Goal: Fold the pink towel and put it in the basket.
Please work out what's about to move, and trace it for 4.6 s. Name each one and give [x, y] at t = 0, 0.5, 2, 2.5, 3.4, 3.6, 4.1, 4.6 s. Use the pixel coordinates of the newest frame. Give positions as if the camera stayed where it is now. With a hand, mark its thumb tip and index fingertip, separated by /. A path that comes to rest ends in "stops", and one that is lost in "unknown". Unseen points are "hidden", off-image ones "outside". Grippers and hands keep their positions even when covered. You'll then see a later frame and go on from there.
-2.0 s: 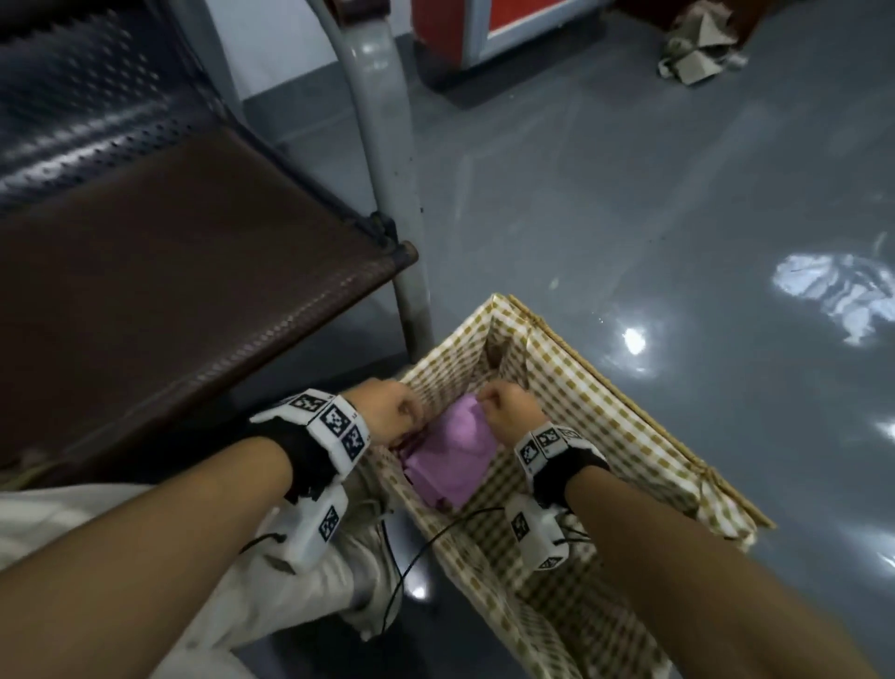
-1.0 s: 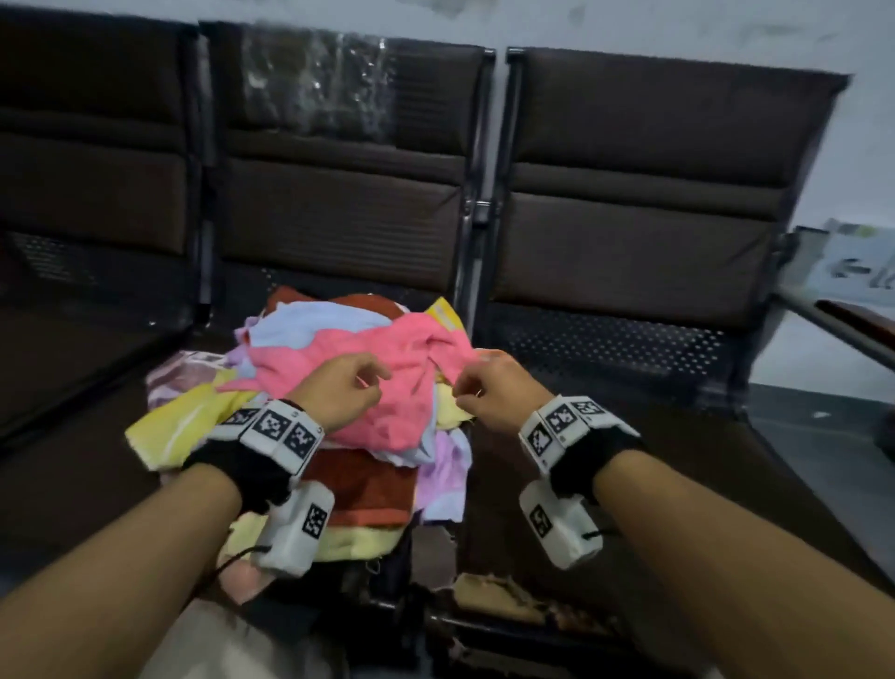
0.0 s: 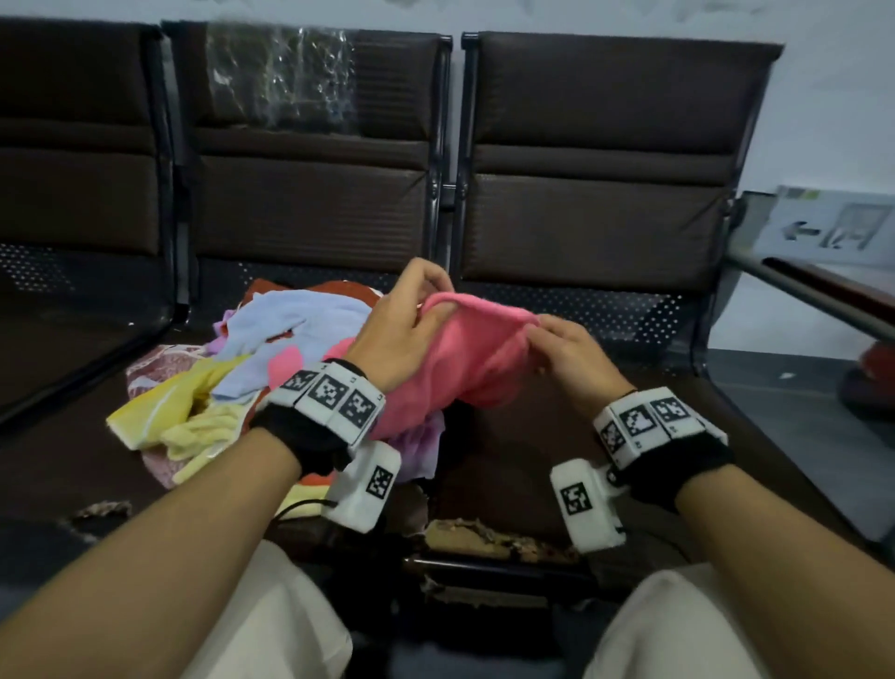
pink towel: [454, 357] [485, 406] [492, 432] [479, 430] [476, 406] [474, 415] [478, 432] [495, 434]
left hand: [455, 300]/[453, 290] [486, 335]/[484, 351] [499, 408]/[479, 412] [513, 387]/[505, 388] [475, 321]/[483, 341] [470, 335]/[483, 339] [486, 370]/[490, 349] [506, 366]/[513, 372]
right hand: [517, 329]/[511, 342] [536, 389]/[555, 387] [592, 442]/[592, 453] [531, 380]/[516, 389] [539, 391]/[531, 373] [531, 371]/[532, 373] [505, 387]/[507, 384] [506, 369]/[520, 366]

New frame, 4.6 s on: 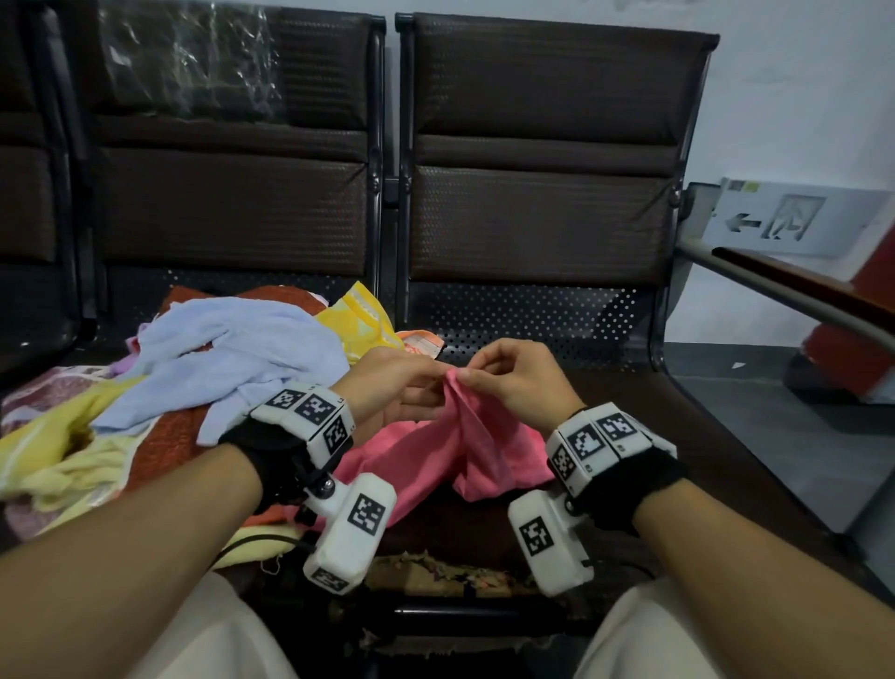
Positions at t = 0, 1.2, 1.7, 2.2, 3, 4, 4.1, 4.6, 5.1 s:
pink towel: [447, 448] [453, 453] [415, 427] [425, 446] [421, 447] [474, 358] [477, 335] [474, 425] [459, 455]
left hand: [450, 372]/[459, 379] [462, 404]/[463, 378] [369, 331]/[370, 327] [295, 325]/[300, 325] [323, 348]/[336, 339] [323, 214]/[340, 201] [278, 150]/[295, 132] [351, 299]/[359, 289] [412, 329]/[426, 325]
right hand: [451, 375]/[467, 372] [456, 392]/[460, 390] [467, 421]/[508, 433] [543, 440]/[540, 411] [542, 397]/[543, 399] [644, 232]/[646, 238] [686, 184]/[686, 197] [611, 302]/[612, 306] [495, 360]/[480, 338]

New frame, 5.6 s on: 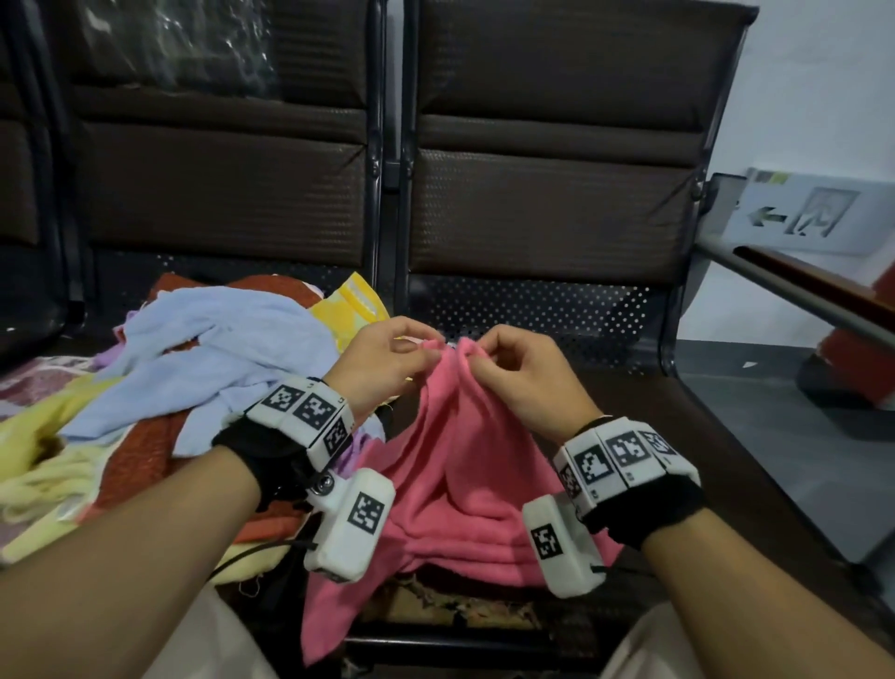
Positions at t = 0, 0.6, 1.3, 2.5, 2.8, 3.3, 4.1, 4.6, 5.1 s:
pink towel: [454, 476] [449, 490] [417, 482] [449, 276] [484, 275] [488, 538] [482, 495] [484, 476] [473, 462]
left hand: [442, 355]/[445, 344] [443, 367]/[458, 370] [343, 338]/[346, 354] [402, 112]/[387, 107] [416, 210]/[415, 202] [436, 498]/[428, 484] [432, 445]/[435, 413] [448, 516]/[451, 484] [422, 439]/[415, 444]
right hand: [461, 356]/[472, 372] [444, 371]/[457, 378] [453, 419]/[449, 367] [534, 108]/[532, 116] [565, 213]/[559, 208] [554, 472]/[551, 477] [516, 489]/[519, 475] [541, 499]/[519, 491] [516, 452]/[524, 427]

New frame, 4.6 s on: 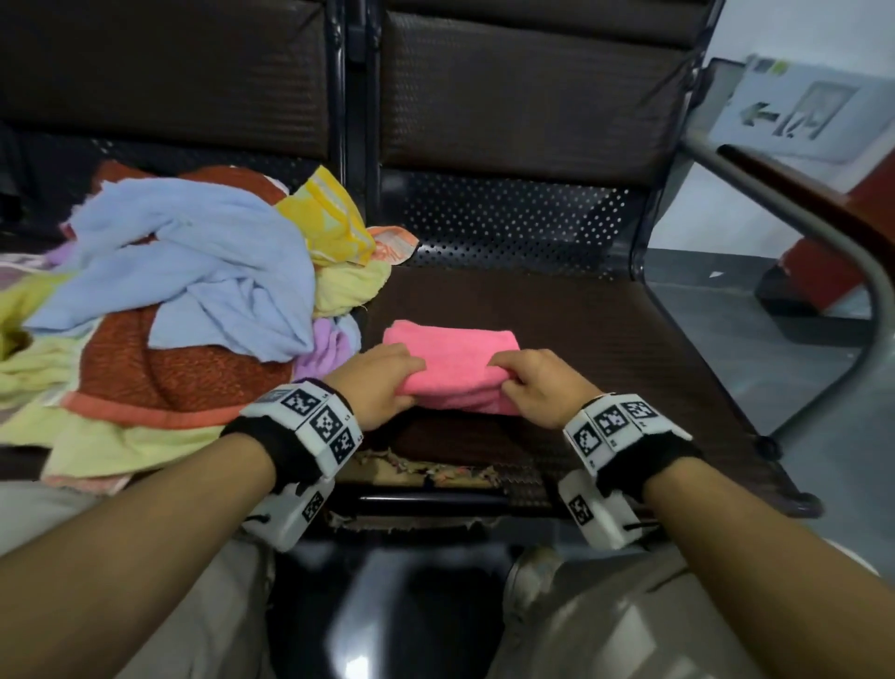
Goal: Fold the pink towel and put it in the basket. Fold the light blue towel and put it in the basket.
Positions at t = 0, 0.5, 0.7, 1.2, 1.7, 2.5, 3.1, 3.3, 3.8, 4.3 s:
pink towel: [453, 367] [444, 356] [442, 358] [443, 331] [705, 312] outside outside outside hidden hidden
left hand: [420, 401]/[423, 375] [396, 335]/[388, 340] [399, 335]/[389, 336] [454, 324]/[421, 258] [629, 322]/[613, 294] outside outside [787, 628]/[787, 633] [496, 255]/[505, 257] [206, 286]/[226, 268]
right hand: [504, 386]/[485, 380] [484, 346]/[493, 325] [480, 337]/[497, 329] [461, 296]/[480, 291] [793, 257]/[816, 226] outside outside [818, 668]/[801, 660] [530, 267]/[534, 273] [266, 315]/[279, 306]

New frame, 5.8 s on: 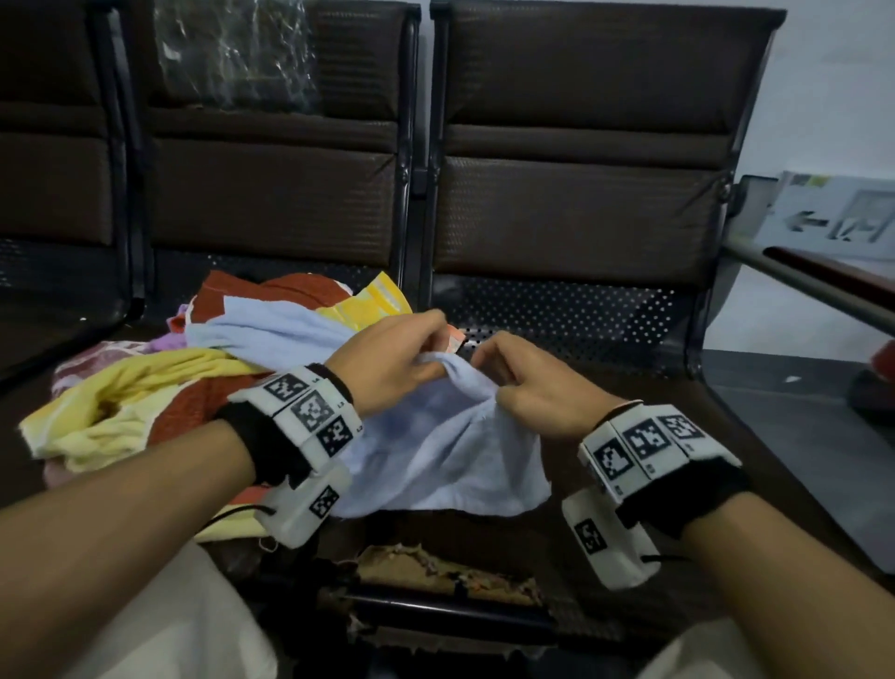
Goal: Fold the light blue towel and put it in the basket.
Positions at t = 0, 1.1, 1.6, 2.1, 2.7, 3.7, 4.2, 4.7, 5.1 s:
light blue towel: [420, 434] [499, 433] [481, 470] [495, 466] [456, 455] [446, 436] [442, 454] [455, 465] [455, 467]
left hand: [451, 365]/[436, 354] [455, 300]/[453, 329] [491, 444]/[456, 467] [493, 523]/[480, 511] [445, 368]/[442, 368] [420, 337]/[436, 355] [436, 349]/[438, 362] [464, 352]/[472, 375] [471, 358]/[472, 377]
right hand: [486, 386]/[468, 370] [569, 330]/[575, 334] [547, 513]/[572, 493] [573, 505]/[592, 513] [499, 386]/[482, 362] [495, 356]/[483, 335] [471, 352]/[471, 365] [468, 367]/[477, 374] [468, 363]/[475, 376]

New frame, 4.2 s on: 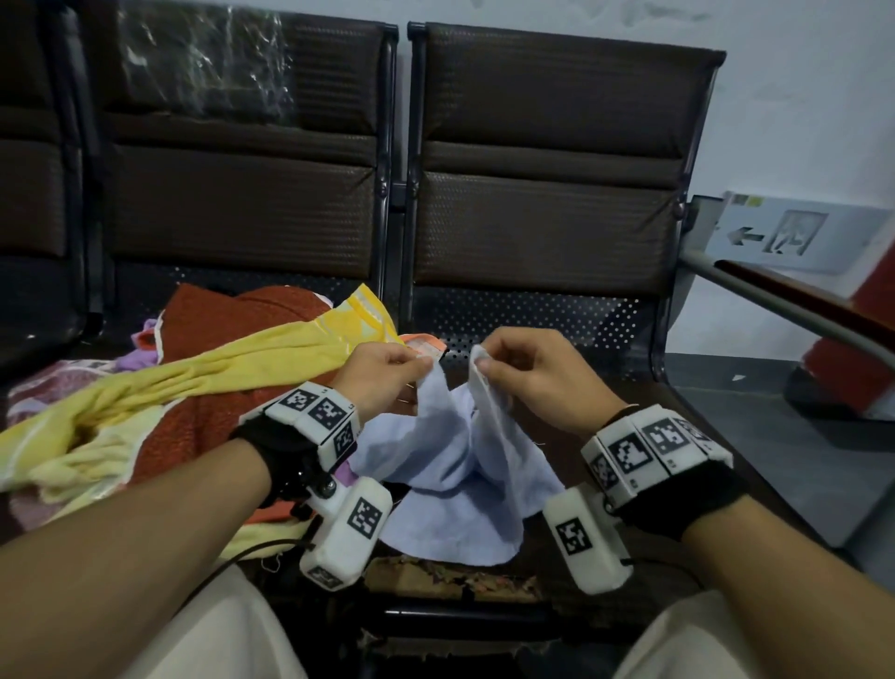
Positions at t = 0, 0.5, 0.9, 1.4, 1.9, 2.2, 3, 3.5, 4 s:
light blue towel: [454, 462] [465, 472] [465, 474] [436, 423] [440, 451] [466, 473] [527, 402] [495, 458] [485, 495]
left hand: [433, 360]/[435, 373] [464, 363]/[471, 385] [470, 369]/[472, 387] [360, 291]/[380, 310] [365, 328]/[376, 347] [425, 359]/[417, 371] [261, 129]/[281, 141] [362, 274]/[369, 282] [430, 332]/[447, 329]
right hand: [473, 363]/[475, 375] [467, 377]/[476, 383] [468, 373]/[474, 385] [491, 413]/[538, 428] [578, 466]/[575, 451] [586, 439]/[597, 433] [769, 152]/[758, 154] [635, 332]/[630, 325] [504, 363]/[496, 364]

